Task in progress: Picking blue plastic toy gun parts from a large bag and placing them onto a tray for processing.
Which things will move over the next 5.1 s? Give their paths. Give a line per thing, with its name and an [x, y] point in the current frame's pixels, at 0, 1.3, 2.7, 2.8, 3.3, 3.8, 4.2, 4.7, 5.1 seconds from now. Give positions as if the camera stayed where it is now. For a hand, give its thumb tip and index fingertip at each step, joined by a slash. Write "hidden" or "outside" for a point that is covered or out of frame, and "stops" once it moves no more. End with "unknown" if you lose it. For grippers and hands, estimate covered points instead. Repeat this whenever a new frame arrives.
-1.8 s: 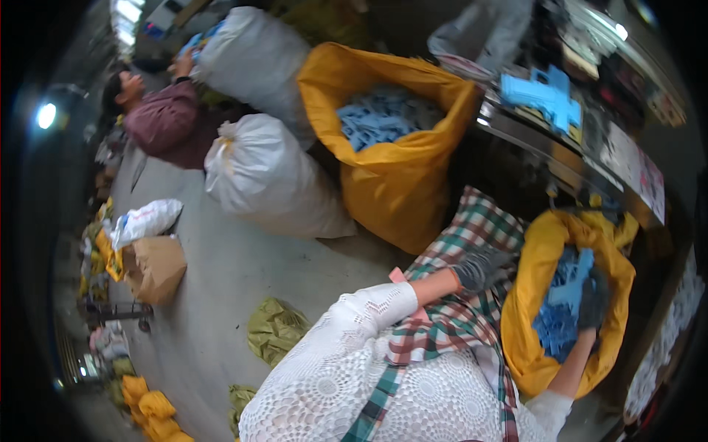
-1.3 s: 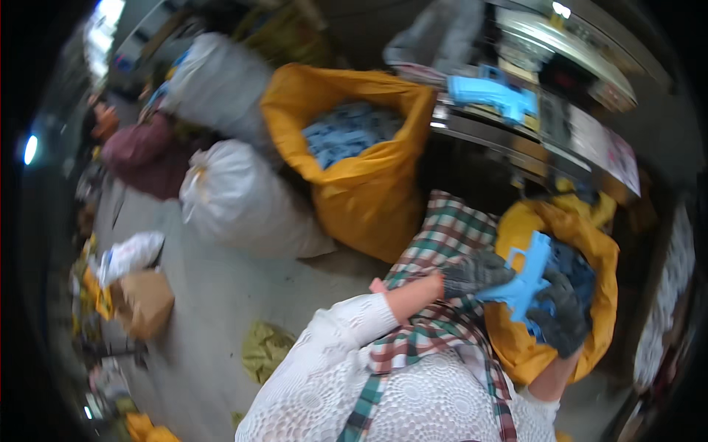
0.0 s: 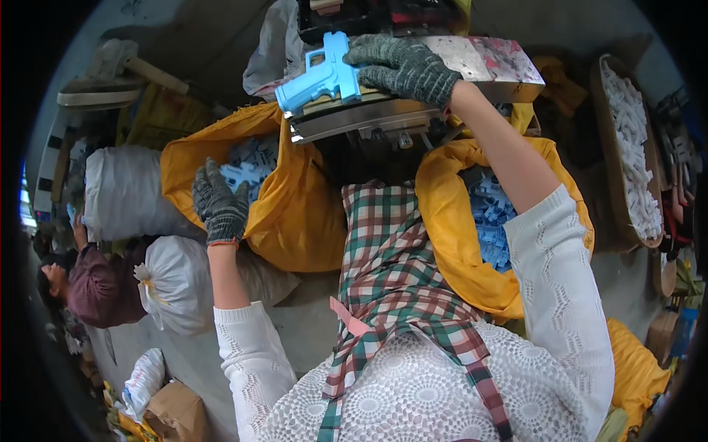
blue plastic toy gun: [326, 75] [319, 73] [225, 130] [223, 158] hidden hidden hidden hidden hidden
blue plastic toy gun: hidden hidden [338, 69] [324, 70] [321, 76] stops
left hand: [240, 182]/[208, 157] [406, 233]/[402, 194] [235, 157]/[205, 140] [225, 168]/[194, 151] [363, 214]/[352, 189] [394, 230]/[390, 216] [392, 222]/[382, 205] [280, 227]/[267, 217] [228, 207]/[232, 198]
right hand: [366, 77]/[355, 56] [520, 180]/[518, 171] [376, 86]/[365, 61] [363, 77]/[350, 56] [477, 182]/[474, 166] [482, 218]/[483, 202] [486, 215]/[490, 204] [500, 247]/[503, 239] [502, 254]/[504, 246]

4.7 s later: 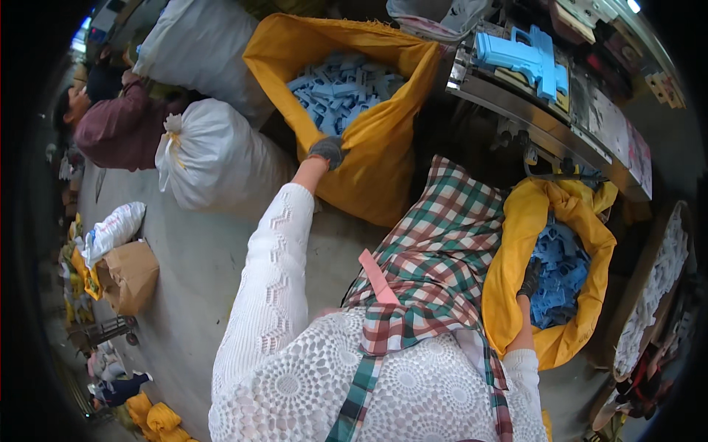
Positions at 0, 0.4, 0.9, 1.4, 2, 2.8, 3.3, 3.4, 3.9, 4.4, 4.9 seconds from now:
blue plastic toy gun: hidden hidden hidden hidden hidden [550, 253] [545, 230] [520, 210] [499, 243] [513, 249] [540, 236]
left hand: [351, 154]/[341, 137] [323, 105]/[327, 99] [388, 94]/[377, 88] [347, 140]/[331, 125] [327, 161]/[336, 134] [362, 161]/[360, 126] [515, 209]/[523, 210] [504, 189]/[509, 188] [488, 222]/[491, 221] [476, 192]/[478, 188] [492, 74]/[493, 38]
right hand: [516, 295]/[521, 289] [514, 301]/[519, 296] [520, 309]/[525, 303] [521, 303]/[525, 297] [524, 288]/[527, 280] [569, 254]/[573, 241] [521, 277]/[524, 263] [502, 282]/[500, 269] [506, 276]/[516, 256] [508, 279]/[526, 264] [531, 270]/[555, 251]

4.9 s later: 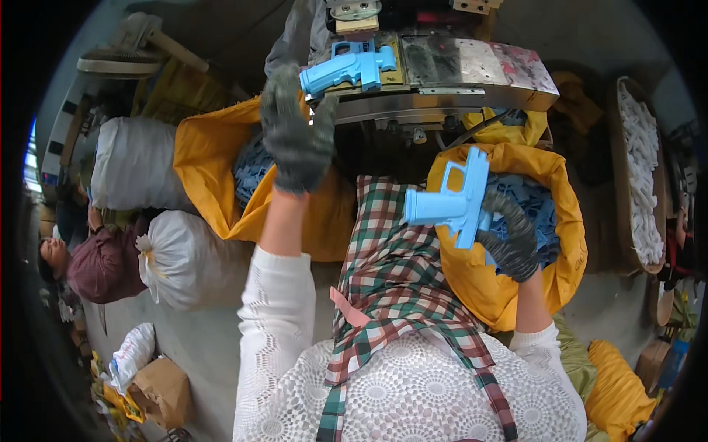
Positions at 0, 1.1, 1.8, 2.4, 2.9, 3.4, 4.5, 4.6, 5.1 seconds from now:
blue plastic toy gun: [456, 203] [355, 64] [355, 64] [355, 64] [355, 64] [256, 107] hidden hidden hidden
blue plastic toy gun: hidden hidden [506, 200] [451, 204] [473, 172] [383, 73] [352, 61] stops
left hand: [322, 98]/[301, 72] [296, 201]/[295, 171] [376, 241]/[377, 213] [423, 215]/[427, 210] [312, 59]/[292, 35] [256, 139]/[227, 120] [438, 208]/[433, 185] [437, 210]/[433, 185] [437, 216]/[436, 187]
right hand: [473, 237]/[485, 207] [496, 153]/[485, 133] [518, 206]/[515, 201] [481, 232]/[473, 208] [493, 211]/[507, 170] [414, 106]/[408, 62] [459, 199]/[455, 193] [462, 196]/[459, 190] [517, 219]/[516, 208]

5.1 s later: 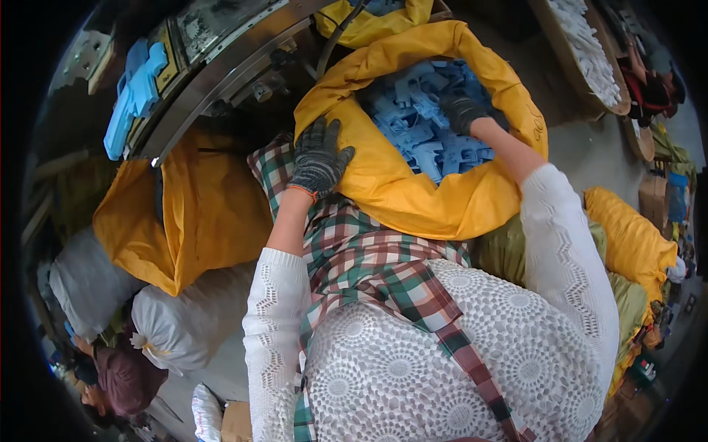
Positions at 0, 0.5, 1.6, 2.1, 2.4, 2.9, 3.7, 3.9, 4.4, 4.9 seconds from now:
blue plastic toy gun: [135, 93] [135, 93] [110, 206] hidden hidden hidden hidden hidden hidden hidden
blue plastic toy gun: hidden [349, 133] [135, 86] [146, 83] [146, 83] [146, 83] [146, 83] [146, 83] [152, 79] hidden
blue plastic toy gun: hidden hidden hidden hidden hidden hidden [331, 156] [337, 128] [217, 68] [139, 85]
left hand: [350, 151]/[335, 121] [314, 115]/[326, 112] [130, 214]/[97, 220] [259, 174]/[247, 150] [401, 178]/[402, 147] [369, 193]/[366, 181] [314, 174]/[312, 152] [257, 139]/[253, 117] [159, 123]/[126, 103] [165, 224]/[144, 210]
right hand: [445, 111]/[438, 99] [394, 155]/[384, 108] [189, 56]/[162, 51] [394, 92]/[387, 80] [412, 142]/[418, 120] [414, 146]/[418, 130] [381, 162]/[362, 149] [394, 146]/[377, 118] [282, 77]/[265, 25] [243, 44]/[231, 31]

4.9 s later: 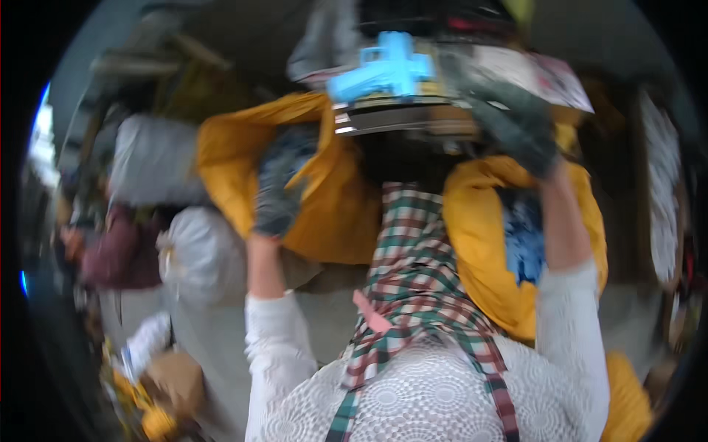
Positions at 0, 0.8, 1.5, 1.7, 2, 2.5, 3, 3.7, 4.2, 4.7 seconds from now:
blue plastic toy gun: [385, 70] [385, 70] [385, 70] [385, 70] [400, 73] [282, 144] hidden hidden hidden hidden
blue plastic toy gun: hidden hidden [484, 216] [497, 195] [509, 168] [392, 76] [400, 76] [400, 76] [400, 76] [402, 68]
blue plastic toy gun: hidden hidden hidden hidden hidden hidden hidden [498, 219] [458, 242] [490, 155]
left hand: [307, 179]/[301, 154] [442, 254]/[448, 230] [462, 238]/[473, 199] [442, 190]/[456, 159] [382, 77]/[370, 32] [272, 159]/[242, 132] [374, 225]/[378, 201] [471, 228]/[481, 226] [450, 213]/[448, 214] [377, 87]/[383, 53]
right hand: [477, 115]/[472, 98] [560, 254]/[561, 244] [514, 249]/[528, 200] [509, 235]/[521, 202] [523, 207]/[547, 161] [424, 82]/[411, 58] [519, 236]/[524, 215] [519, 259]/[523, 250] [483, 268]/[484, 255] [506, 193]/[523, 158]

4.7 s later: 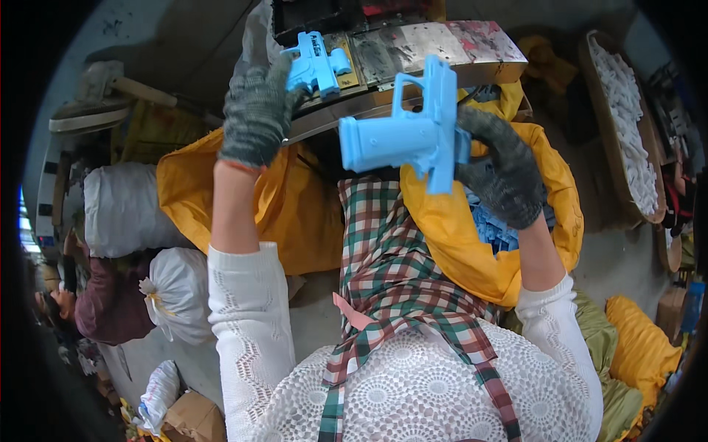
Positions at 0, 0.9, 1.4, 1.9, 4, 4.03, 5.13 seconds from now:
blue plastic toy gun: [416, 130] [311, 70] [311, 70] [311, 70] hidden hidden hidden
blue plastic toy gun: hidden hidden [493, 181] [452, 217] [304, 75] stops
blue plastic toy gun: hidden hidden hidden hidden [476, 187] [482, 186] [449, 157]
left hand: [292, 92]/[290, 56] [301, 211]/[299, 189] [336, 234]/[332, 209] [424, 211]/[439, 185] [349, 236]/[349, 209] [359, 235]/[359, 207] [285, 103]/[261, 79]
right hand: [448, 166]/[458, 124] [489, 188]/[491, 183] [506, 217]/[502, 195] [508, 209]/[499, 177] [495, 203]/[496, 193] [501, 199]/[503, 189] [482, 187]/[489, 152]

